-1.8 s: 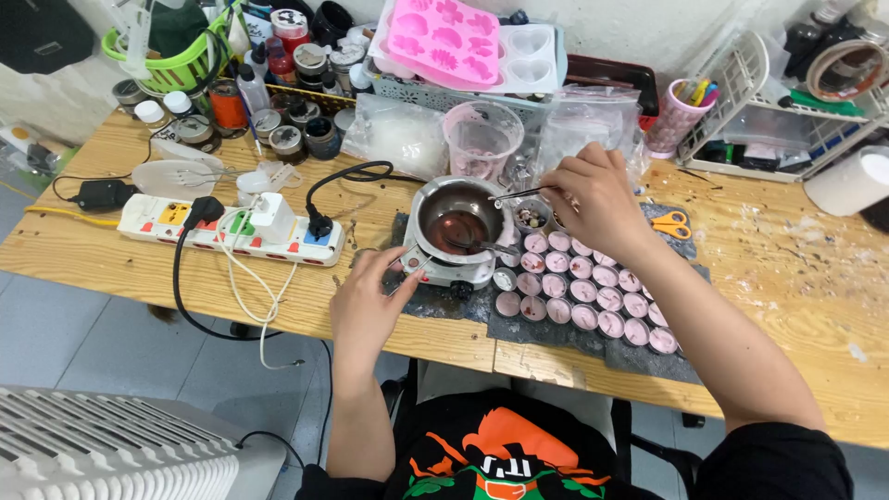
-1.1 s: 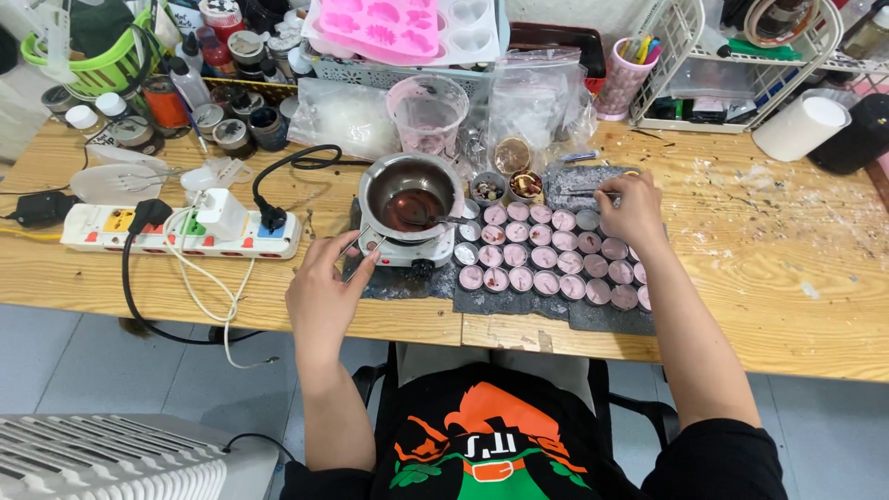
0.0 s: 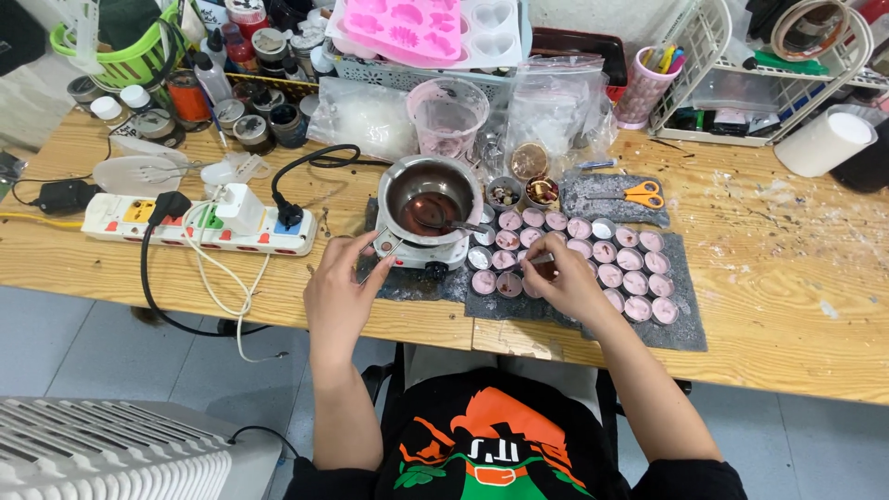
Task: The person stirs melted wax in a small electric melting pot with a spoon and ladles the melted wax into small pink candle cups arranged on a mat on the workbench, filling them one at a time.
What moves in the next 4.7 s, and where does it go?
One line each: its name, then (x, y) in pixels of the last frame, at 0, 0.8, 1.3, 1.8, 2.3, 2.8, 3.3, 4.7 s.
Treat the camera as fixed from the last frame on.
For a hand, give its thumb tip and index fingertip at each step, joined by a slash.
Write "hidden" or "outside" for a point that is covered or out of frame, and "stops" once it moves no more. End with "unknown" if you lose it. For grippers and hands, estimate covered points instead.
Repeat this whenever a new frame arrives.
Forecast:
metal tweezers: (536, 260) (513, 185) (489, 203) (554, 256) (553, 263) (553, 270) (553, 277) (553, 277)
metal spoon: (460, 225) (460, 225) (460, 225) (460, 225) (452, 217) (460, 212) (459, 164) (449, 197)
tealight candle in a metal cup: (483, 282) (458, 196) (433, 201) (429, 201) (429, 201) (429, 201) (429, 201) (419, 207)
right hand: (522, 266)/(533, 259) (517, 193)/(528, 178) (499, 215)/(511, 203) (548, 258)/(559, 260) (470, 214)/(466, 206) (506, 183)/(491, 193) (495, 170)/(489, 167) (471, 201)/(463, 191)

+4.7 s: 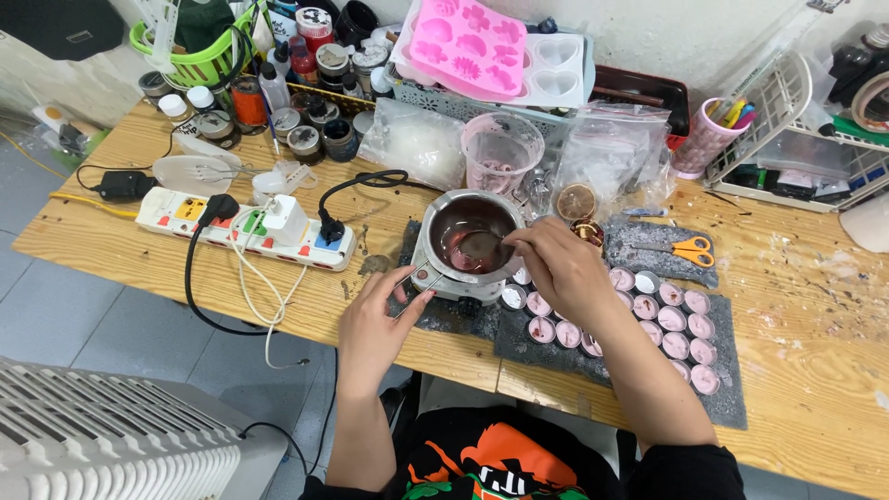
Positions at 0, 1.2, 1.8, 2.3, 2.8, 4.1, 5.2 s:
metal spoon: (496, 242) (487, 239) (503, 240) (496, 252) (501, 240) (504, 255) (519, 241)
tealight candle in a metal cup: (463, 246) (457, 254) (485, 250) (482, 261) (484, 248) (481, 262) (479, 247)
right hand: (518, 248)/(511, 238) (517, 241)/(510, 237) (517, 249)/(515, 242) (516, 255)/(509, 247) (524, 247)/(519, 240) (526, 249)/(522, 245) (539, 247)/(537, 245)

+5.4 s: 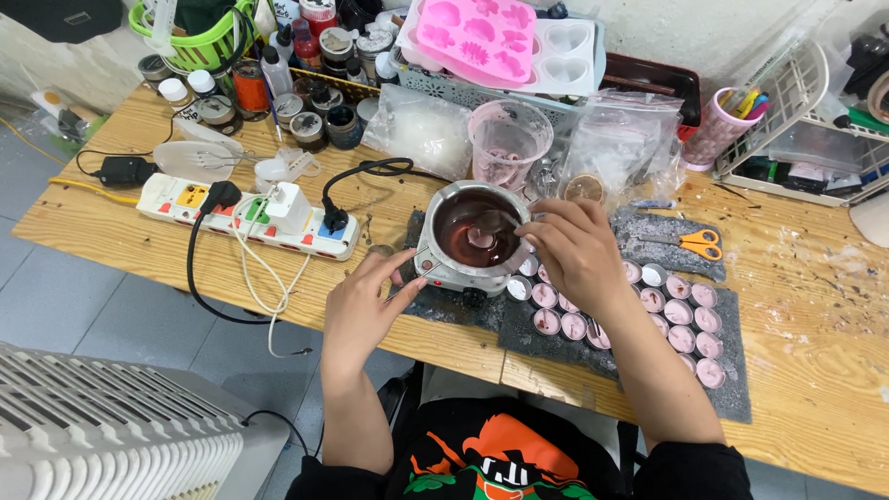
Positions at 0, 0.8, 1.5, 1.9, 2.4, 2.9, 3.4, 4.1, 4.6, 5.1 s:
metal tweezers: (594, 325) (594, 325) (594, 325) (594, 325) (594, 325) (594, 325) (594, 325) (621, 278) (477, 258) (470, 253)
metal spoon: (506, 221) (506, 227) (519, 235) (517, 224) (500, 226) (501, 227) (512, 250) stops
tealight candle in a metal cup: (481, 236) (486, 238) (459, 243) (468, 241) (467, 243) (470, 243) (455, 261) stops
left hand: (425, 284)/(414, 253) (424, 286)/(414, 253) (425, 284)/(414, 252) (423, 284)/(412, 252) (418, 286)/(408, 254) (424, 298)/(410, 266) (428, 310)/(413, 275) stops
right hand: (527, 235)/(526, 230) (521, 237)/(519, 234) (549, 214)/(542, 224) (568, 194)/(549, 205) (529, 229)/(525, 226) (523, 246)/(521, 239) (579, 253)/(583, 247) (602, 266)/(611, 256) (488, 255)/(496, 254) (483, 254)/(494, 256)

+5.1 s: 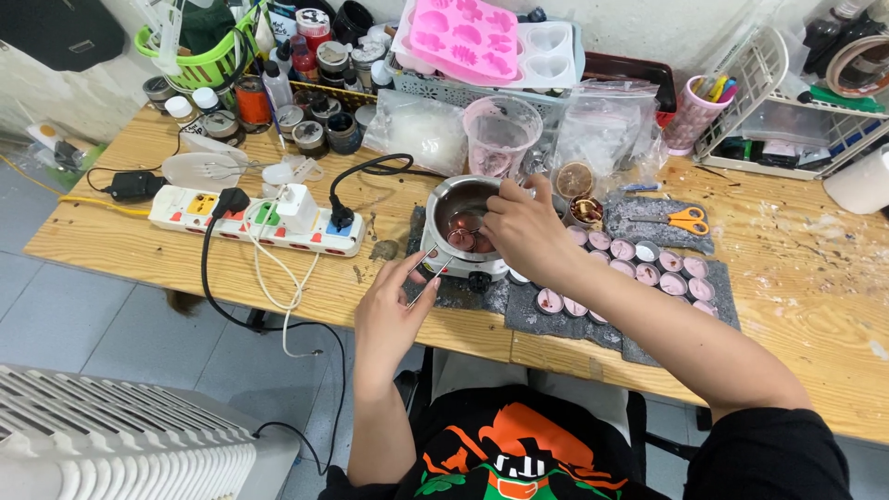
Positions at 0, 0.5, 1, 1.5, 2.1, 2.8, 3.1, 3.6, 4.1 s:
metal tweezers: (475, 231) (484, 215) (483, 226) (483, 223) (491, 218) (501, 223) (536, 247) (542, 253) (540, 256)
tealight candle in a metal cup: (461, 237) (457, 237) (461, 237) (463, 243) (462, 240) (472, 231) (500, 240) (506, 246) (507, 246)
right hand: (487, 232)/(497, 234) (503, 217)/(509, 213) (498, 219)/(503, 218) (496, 221)/(504, 214) (504, 223)/(512, 217) (515, 232)/(522, 228) (551, 261)/(556, 257) (558, 268)/(564, 264) (557, 275)/(563, 270)

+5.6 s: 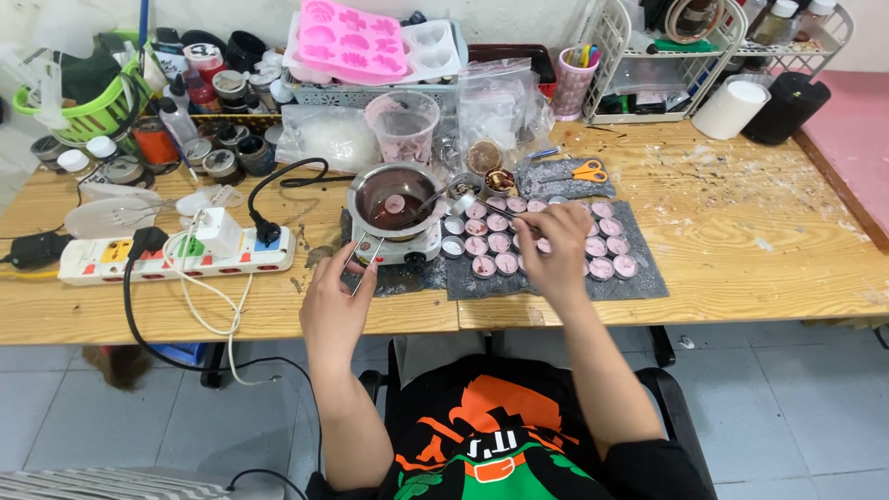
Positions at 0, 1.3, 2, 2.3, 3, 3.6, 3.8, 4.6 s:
metal tweezers: (500, 211) (535, 235) hidden hidden hidden hidden hidden hidden
metal spoon: (436, 197) (436, 197) (415, 194) (422, 203) (417, 181) (406, 193) (397, 197) (412, 195)
tealight candle in a metal cup: (464, 204) (458, 266) stops
right hand: (516, 224)/(520, 222) (530, 232)/(538, 230) (429, 173)/(424, 173) (438, 162)/(439, 171) (440, 172)/(438, 173) (422, 194)/(423, 189) (411, 199)/(412, 194) (424, 186)/(428, 184)

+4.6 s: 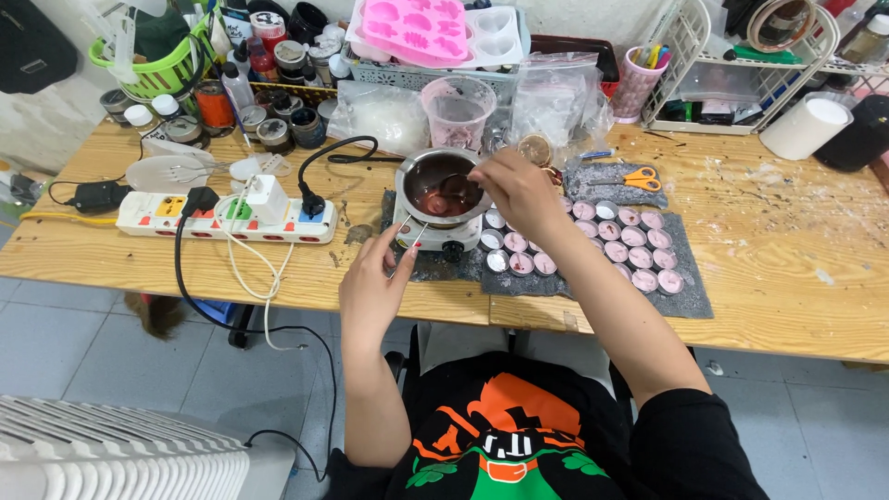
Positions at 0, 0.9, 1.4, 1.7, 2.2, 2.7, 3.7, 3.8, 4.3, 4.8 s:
metal spoon: (464, 182) (465, 180) (472, 166) (466, 162) (472, 155) (458, 163) (467, 147) (472, 143) (466, 154) (460, 151)
steel melting pot with wire handle: (443, 186) (449, 184) (449, 177) (448, 172) stops
left hand: (415, 251)/(400, 226) (412, 251)/(401, 221) (413, 253)/(399, 220) (415, 250)/(402, 219) (411, 249)/(399, 216) (416, 233)/(398, 216) stops
right hand: (476, 174)/(479, 173) (488, 182)/(486, 175) (499, 172)/(496, 166) (491, 174)/(488, 168) (497, 167)/(494, 160) (477, 168)/(476, 165) (489, 171)/(490, 163) (498, 162)/(497, 154) (487, 165)/(487, 160) (481, 170)/(481, 163)

